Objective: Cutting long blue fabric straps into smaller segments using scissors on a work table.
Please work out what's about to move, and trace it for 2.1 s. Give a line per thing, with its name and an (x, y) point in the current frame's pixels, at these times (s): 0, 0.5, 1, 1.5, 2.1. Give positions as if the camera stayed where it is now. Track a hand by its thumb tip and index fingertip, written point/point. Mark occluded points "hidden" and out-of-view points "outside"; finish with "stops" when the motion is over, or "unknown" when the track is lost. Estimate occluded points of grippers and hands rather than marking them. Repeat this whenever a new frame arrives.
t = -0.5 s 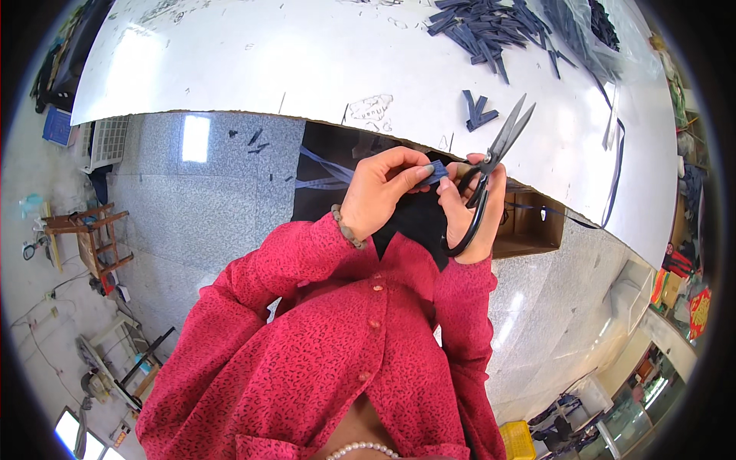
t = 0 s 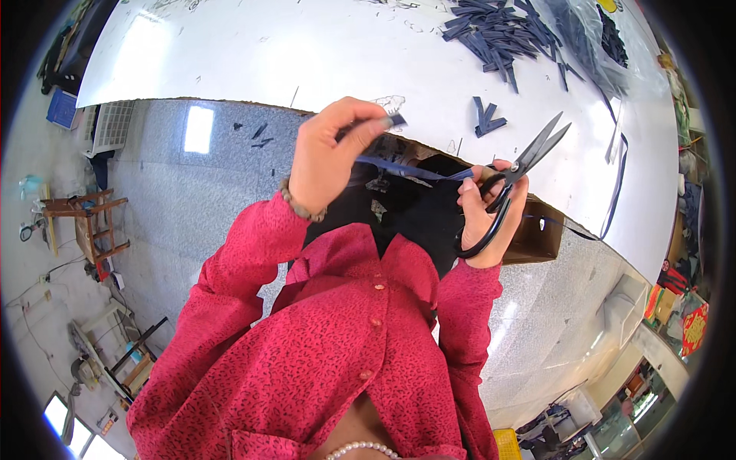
black-handled scissors: (511, 178) (499, 173) (500, 177) (498, 184) (521, 191)
long blue fabric strap: (425, 174) (434, 191) (441, 179) (445, 185) (446, 198)
left hand: (379, 122)/(381, 115) (422, 216)/(426, 208) (427, 182)/(434, 176) (430, 189)/(436, 183) (444, 212)/(435, 200)
right hand: (466, 182)/(494, 165) (447, 181)/(481, 159) (445, 186)/(478, 165) (451, 191)/(481, 169) (470, 196)/(502, 175)

